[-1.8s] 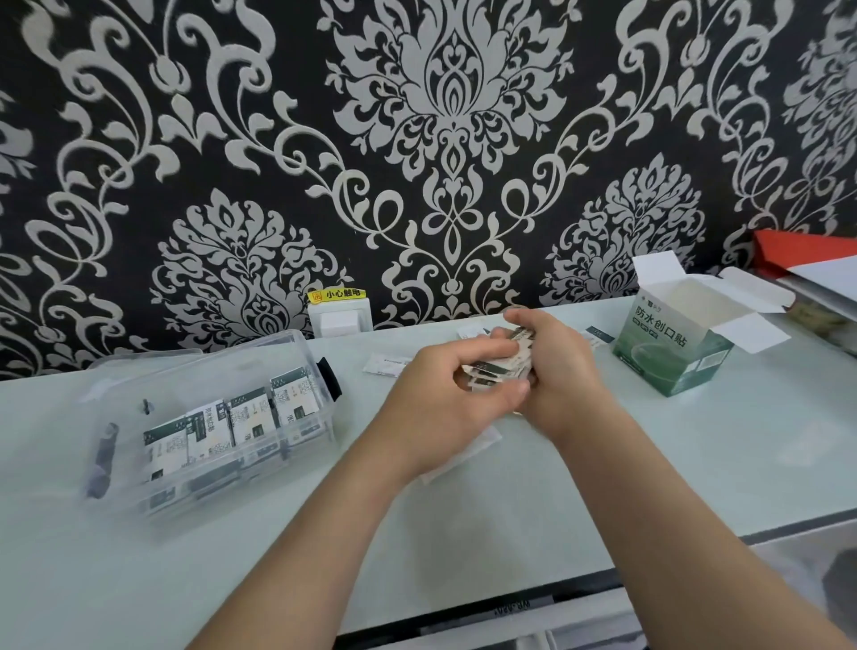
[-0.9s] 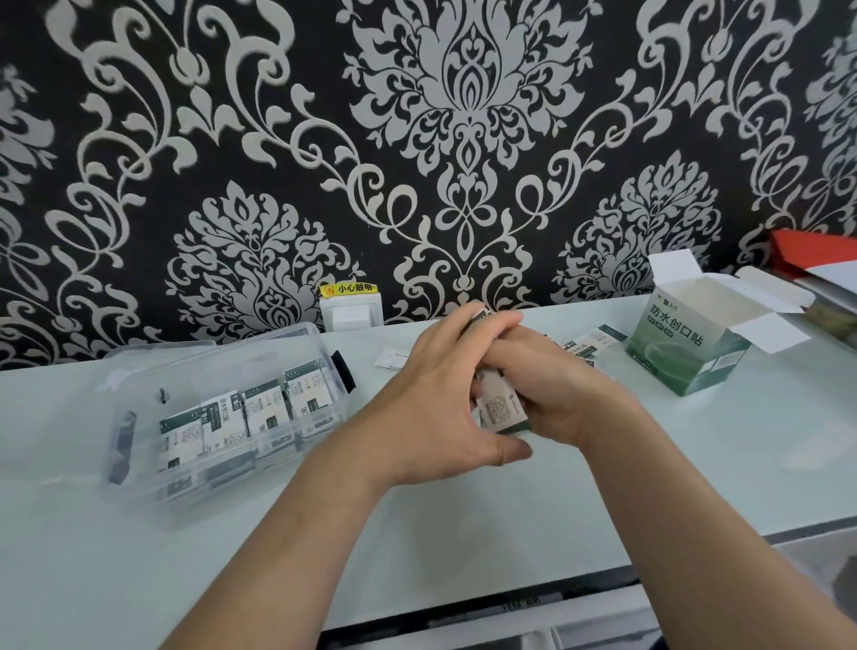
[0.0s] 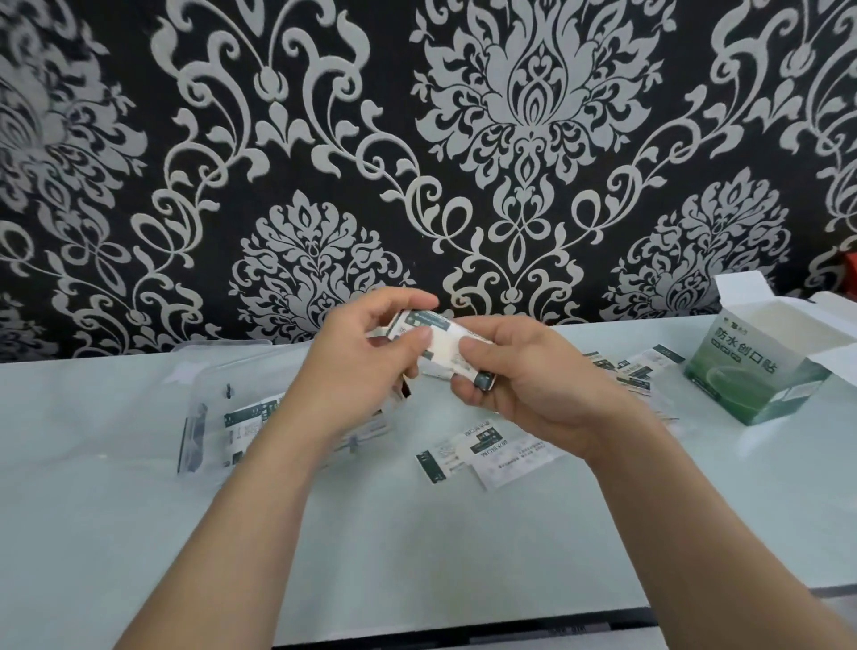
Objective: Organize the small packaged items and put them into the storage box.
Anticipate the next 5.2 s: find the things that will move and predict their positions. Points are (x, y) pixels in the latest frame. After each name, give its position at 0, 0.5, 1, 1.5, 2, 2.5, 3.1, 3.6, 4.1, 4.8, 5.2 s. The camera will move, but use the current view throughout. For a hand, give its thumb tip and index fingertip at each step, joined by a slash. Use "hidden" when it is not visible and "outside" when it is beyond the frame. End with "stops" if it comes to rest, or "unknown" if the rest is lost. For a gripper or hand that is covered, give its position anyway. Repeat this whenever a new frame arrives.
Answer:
stack of green-and-white bandage packets: (442, 348) (308, 368) (264, 427) (263, 442) (250, 436) (237, 431) stops
stack of green-and-white bandage packets: hidden hidden hidden hidden hidden hidden (534, 373) (528, 343) (504, 311) (556, 344) (563, 339)
left hand: (427, 331)/(438, 301) (283, 338)/(293, 305) (247, 384)/(262, 351) (230, 401)/(276, 419) (268, 413)/(258, 451) (540, 433)/(526, 373) (538, 373)/(532, 343) (529, 339)/(538, 314) (498, 300)/(493, 277) (544, 376)/(575, 363) (570, 360)/(558, 370)
right hand: (451, 342)/(418, 344) (322, 370)/(321, 360) (273, 417)/(276, 399) (291, 397)/(288, 397) (434, 330)/(398, 332) (546, 386)/(571, 334) (557, 416)/(535, 379) (558, 371)/(548, 355) (563, 365)/(552, 365) (556, 332)/(516, 332) (563, 340)/(530, 339)

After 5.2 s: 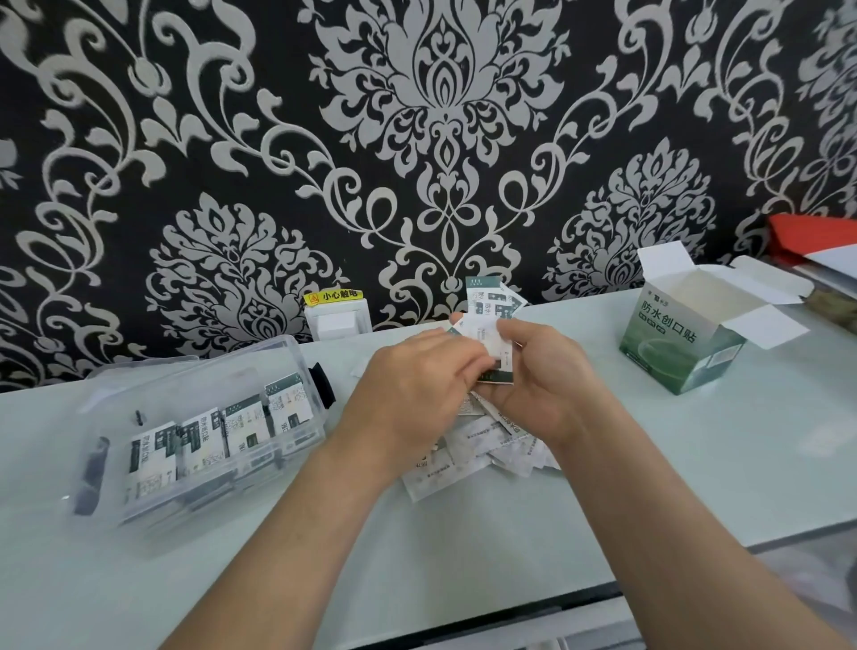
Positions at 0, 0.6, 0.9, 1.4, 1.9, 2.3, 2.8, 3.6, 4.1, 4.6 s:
stack of green-and-white bandage packets: (487, 328) (464, 353) (511, 366) (538, 378) (517, 352) (574, 335) (575, 338) (484, 338) (462, 349) (456, 347)
left hand: (488, 351)/(481, 361) (453, 294)/(430, 258) (498, 321)/(504, 315) (533, 429)/(506, 401) (487, 337)/(491, 340) (540, 439)/(495, 394) (469, 339)/(487, 367) (503, 397)/(501, 271) (495, 408)/(485, 319) (446, 327)/(469, 314)
right hand: (492, 329)/(460, 331) (444, 339)/(428, 351) (478, 361)/(472, 376) (531, 396)/(536, 399) (513, 294)/(484, 336) (556, 314)/(540, 312) (552, 309)/(537, 320) (457, 337)/(437, 336) (444, 368)/(433, 377) (450, 299)/(430, 340)

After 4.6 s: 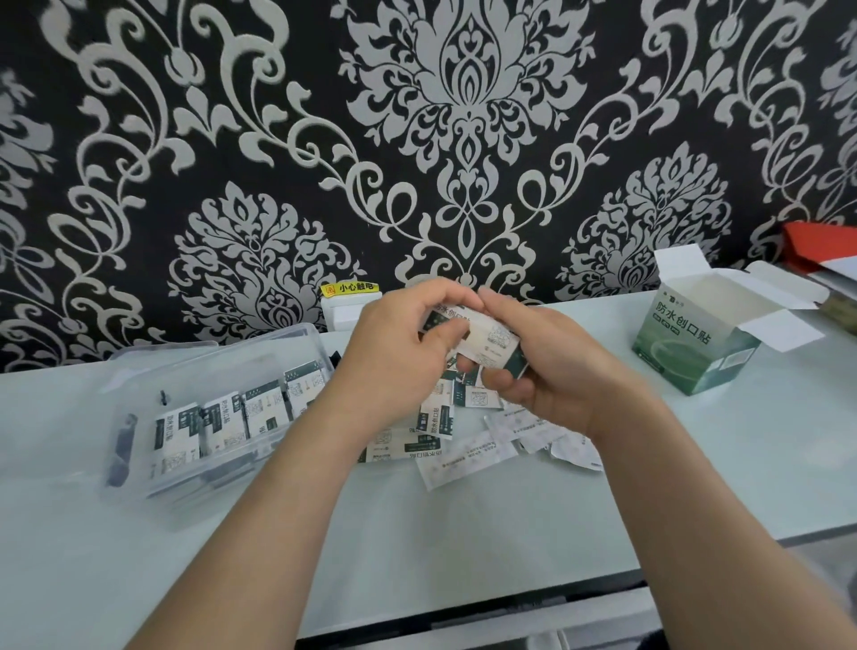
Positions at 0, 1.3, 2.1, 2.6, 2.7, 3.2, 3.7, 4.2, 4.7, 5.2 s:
stack of green-and-white bandage packets: (477, 338) (217, 402) (222, 416) (215, 422) (215, 420) (225, 424) (228, 417) stops
stack of green-and-white bandage packets: hidden hidden hidden hidden hidden hidden hidden hidden (512, 377) (484, 346)
left hand: (466, 319)/(490, 306) (206, 369)/(226, 348) (183, 422)/(178, 431) (184, 420)/(180, 420) (189, 415)/(192, 412) (177, 407)/(206, 404) (224, 326)/(269, 321) (510, 460)/(477, 403) (532, 435)/(491, 401) (466, 362)/(474, 366)
right hand: (471, 291)/(449, 331) (167, 377)/(203, 377) (228, 409)/(239, 393) (228, 399)/(229, 380) (231, 396)/(225, 378) (230, 403)/(230, 385) (279, 305)/(276, 326) (504, 417)/(518, 365) (523, 389)/(498, 354) (490, 323)/(492, 313)

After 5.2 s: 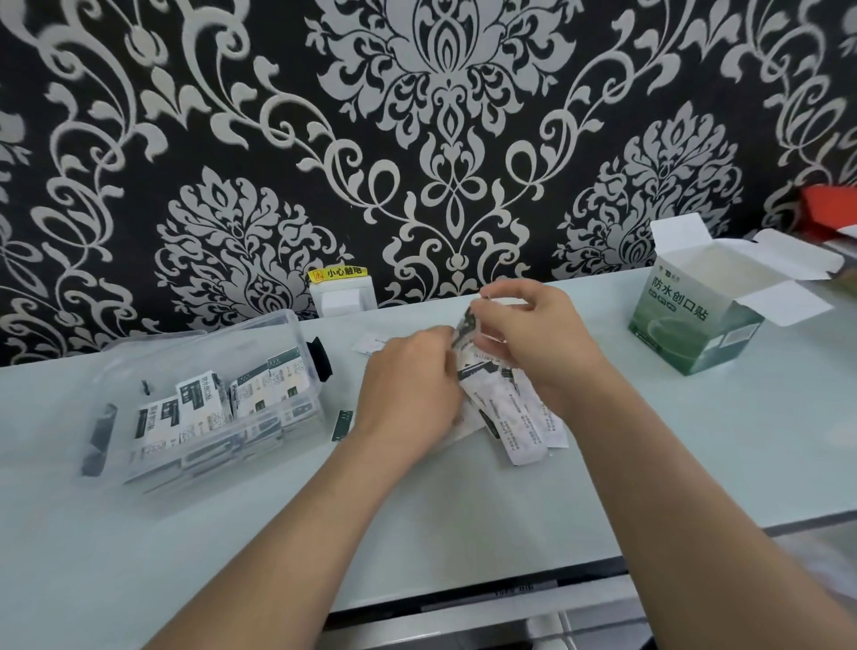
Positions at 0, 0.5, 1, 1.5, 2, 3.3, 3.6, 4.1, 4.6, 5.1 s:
stack of green-and-white bandage packets: (467, 328) (480, 311) (487, 318) (513, 316) (430, 321) (552, 352) (540, 321) (536, 290) (579, 297) (476, 326)
left hand: (447, 345)/(458, 349) (459, 355)/(451, 325) (442, 407)/(457, 395) (454, 332)/(463, 339) (423, 291)/(427, 262) (541, 437)/(522, 406) (494, 346)/(485, 356) (503, 320)/(490, 291) (542, 411)/(531, 408) (441, 285)/(451, 293)
right hand: (472, 305)/(476, 293) (480, 290)/(451, 297) (471, 305)/(451, 314) (497, 290)/(472, 309) (433, 272)/(380, 300) (554, 356)/(546, 378) (543, 326)/(528, 351) (523, 285)/(507, 314) (550, 312)/(541, 319) (460, 259)/(429, 324)

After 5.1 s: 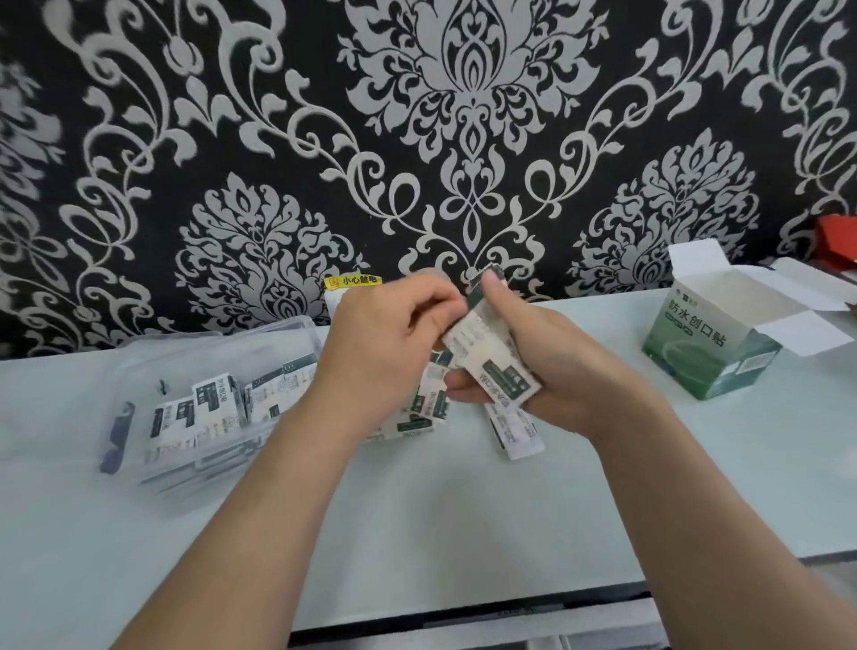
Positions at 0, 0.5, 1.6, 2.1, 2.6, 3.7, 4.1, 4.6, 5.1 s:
stack of green-and-white bandage packets: (489, 342) (387, 340) (315, 365) (310, 367) (317, 319) (264, 356) (258, 382) (266, 401) (268, 405)
left hand: (456, 301)/(466, 309) (368, 298)/(376, 270) (286, 278)/(281, 339) (278, 285)/(259, 338) (327, 365)/(313, 233) (217, 322)/(214, 309) (195, 411)/(221, 415) (160, 400)/(209, 403) (183, 384)/(234, 391)
right hand: (475, 275)/(442, 337) (360, 279)/(346, 358) (261, 373)/(297, 378) (249, 377)/(282, 365) (286, 324)/(295, 339) (206, 371)/(236, 379) (237, 393)/(246, 362) (261, 381)/(247, 367) (248, 360)/(248, 357)

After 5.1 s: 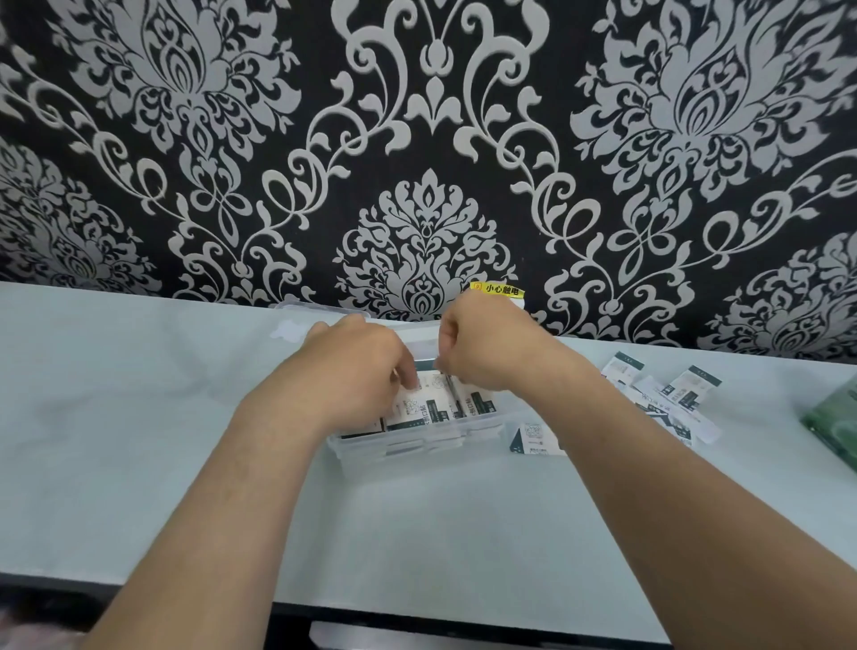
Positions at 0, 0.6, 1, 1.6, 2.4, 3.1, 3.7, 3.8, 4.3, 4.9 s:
stack of green-and-white bandage packets: (435, 395) (419, 385) stops
small bunch of green-and-white bandage packets: hidden hidden hidden (662, 411) (722, 418) (783, 341) (681, 368) (690, 381) (719, 401) (702, 407)
green-and-white bandage packet: hidden hidden hidden (637, 394) (661, 408) (655, 385) (676, 363) (688, 376) (717, 396) (698, 402)
green-and-white bandage packet: hidden hidden hidden (686, 491) (686, 491) (686, 491) (686, 491) (686, 491) (679, 480) (691, 396)
left hand: (389, 361)/(424, 377) (597, 381)/(616, 394) (638, 410)/(602, 383) (629, 411)/(641, 391) (671, 423)/(691, 421) (656, 358)/(662, 350) (664, 354)/(669, 348) (675, 368)/(682, 355) (674, 520)/(663, 429) (648, 394)/(675, 369)
right hand: (443, 351)/(443, 348) (619, 388)/(623, 367) (628, 423)/(630, 388) (668, 416)/(665, 370) (714, 381)/(714, 386) (818, 314)/(799, 308) (664, 365)/(677, 326) (668, 376)/(655, 363) (732, 426)/(702, 408) (694, 358)/(651, 390)

